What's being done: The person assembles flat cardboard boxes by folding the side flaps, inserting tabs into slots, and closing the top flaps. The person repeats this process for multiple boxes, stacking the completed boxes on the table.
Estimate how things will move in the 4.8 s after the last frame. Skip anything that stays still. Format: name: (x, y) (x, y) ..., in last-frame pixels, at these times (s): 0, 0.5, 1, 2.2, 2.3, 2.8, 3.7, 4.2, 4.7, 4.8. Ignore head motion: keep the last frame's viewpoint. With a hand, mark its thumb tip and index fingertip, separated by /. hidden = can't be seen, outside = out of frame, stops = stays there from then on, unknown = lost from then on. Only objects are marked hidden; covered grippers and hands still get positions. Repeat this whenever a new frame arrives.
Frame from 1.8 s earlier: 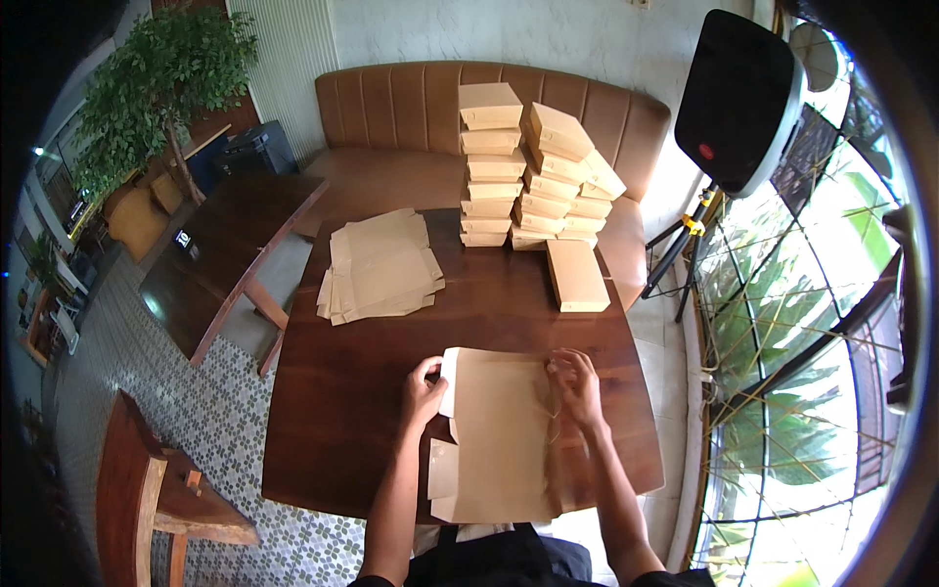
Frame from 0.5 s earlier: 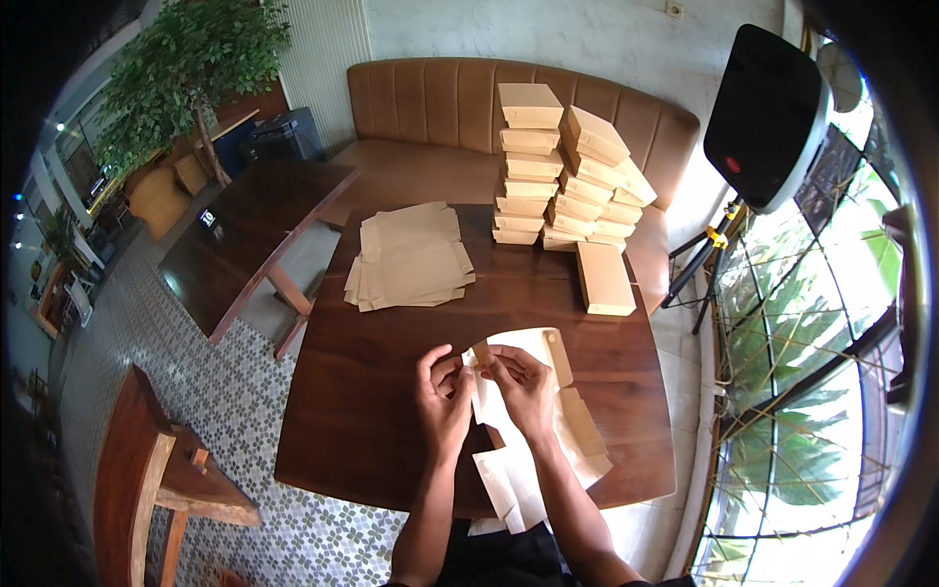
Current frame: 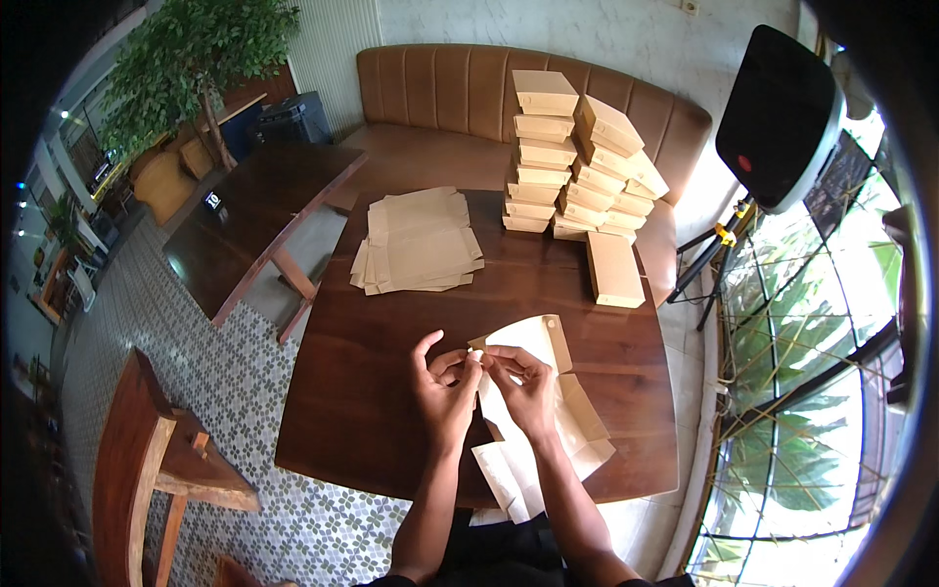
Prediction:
brown cardboard box blank with folding flaps: (540, 414) (537, 411) (535, 411) (523, 392) (522, 388) (522, 391) (502, 409) (499, 416) (498, 408) (498, 408)
left hand: (476, 356)/(441, 334) (476, 355)/(444, 338) (481, 359)/(462, 351) (460, 355)/(456, 345) (460, 356)/(457, 347) (464, 358)/(456, 344) (435, 350)/(432, 349) (440, 346)/(438, 351) (488, 403)/(482, 391) (469, 423)/(465, 414)
right hand: (486, 360)/(486, 349) (483, 364)/(484, 350) (492, 361)/(488, 354) (468, 355)/(472, 348) (465, 358)/(468, 347) (473, 360)/(467, 352) (486, 371)/(482, 355) (556, 391)/(554, 381) (559, 405)/(562, 399) (558, 409)/(560, 404)

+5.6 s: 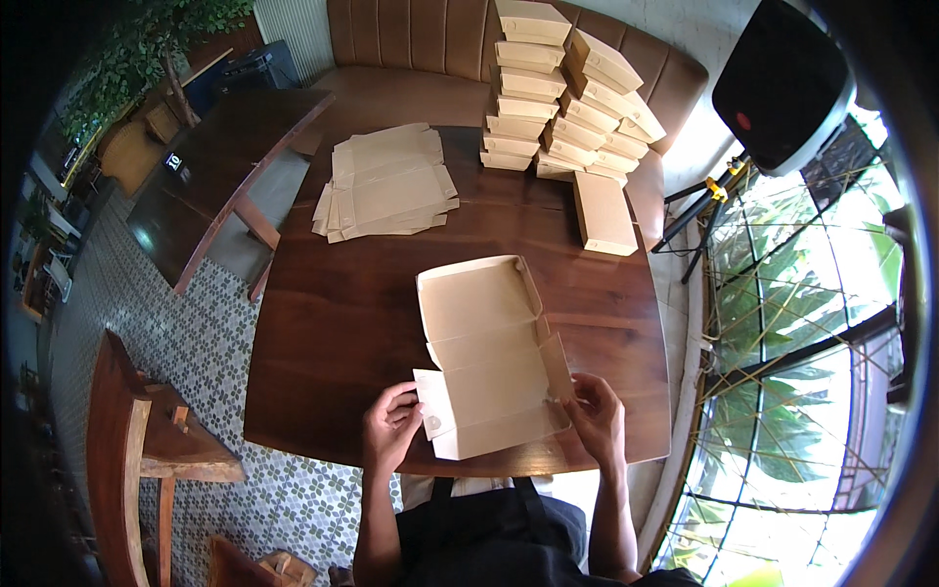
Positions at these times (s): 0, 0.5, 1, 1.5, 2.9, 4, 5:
brown cardboard box blank with folding flaps: (490, 357) (492, 346) (490, 338) (483, 327) (472, 320) (480, 323) (485, 334)
left hand: (422, 405)/(413, 384) (439, 414)/(413, 383) (442, 402)/(418, 376) (434, 396)/(412, 371) (448, 404)/(426, 384) (451, 399)/(436, 386) (429, 391)/(420, 404)
right hand: (566, 396)/(576, 373) (463, 453)/(465, 434) (471, 445)/(470, 434) (479, 414)/(480, 405) (462, 419)/(456, 403) (454, 406)/(456, 400) (578, 377)/(579, 374)

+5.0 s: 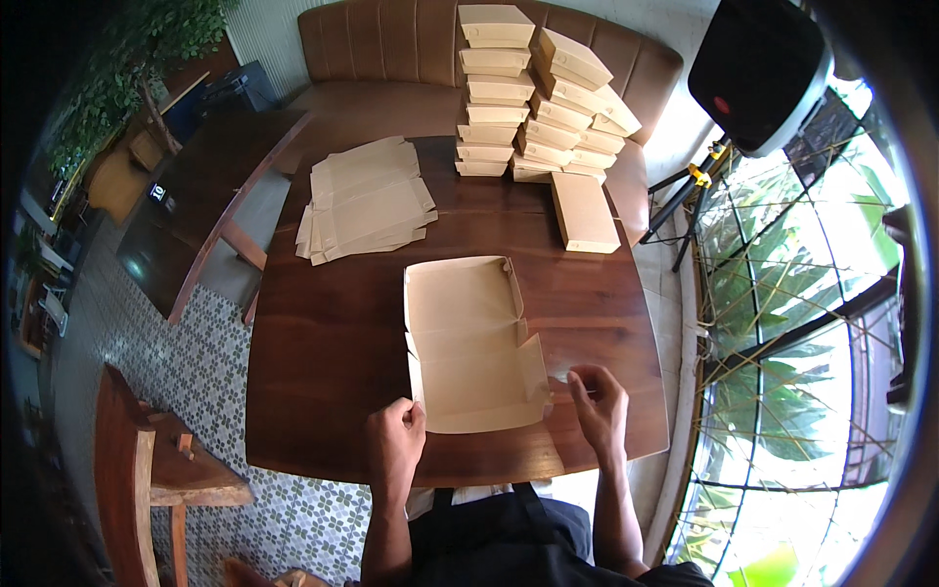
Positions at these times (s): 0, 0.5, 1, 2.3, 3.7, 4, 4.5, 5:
brown cardboard box blank with folding flaps: (471, 345) (460, 342) stops
left hand: (421, 405)/(414, 418) (531, 414)/(519, 393) (498, 402)/(496, 395) (500, 409)/(497, 403) (501, 407)/(501, 402) (502, 406)/(501, 402) (505, 406)/(504, 402) (503, 405)/(504, 394)
right hand: (569, 379)/(569, 376) (534, 389)/(532, 394) (516, 399)/(515, 404) (510, 399)/(512, 403) (512, 403)/(514, 406) (513, 403)/(514, 407) (510, 404)/(512, 405) (510, 399)/(512, 396)

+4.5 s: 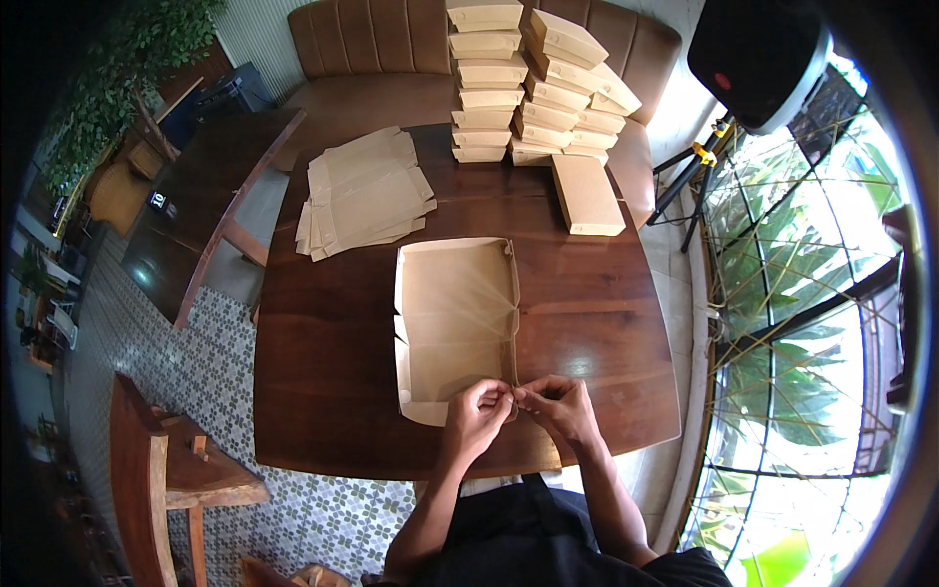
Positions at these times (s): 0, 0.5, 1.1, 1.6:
brown cardboard box blank with folding flaps: (456, 332) (456, 334) (452, 334) (489, 354)
left hand: (512, 395)/(511, 392) (509, 395)/(511, 384) (395, 350)/(388, 345) (429, 385)/(415, 370)
right hand: (516, 393)/(519, 394) (517, 388)/(519, 385) (505, 347)/(513, 330) (415, 344)/(433, 348)

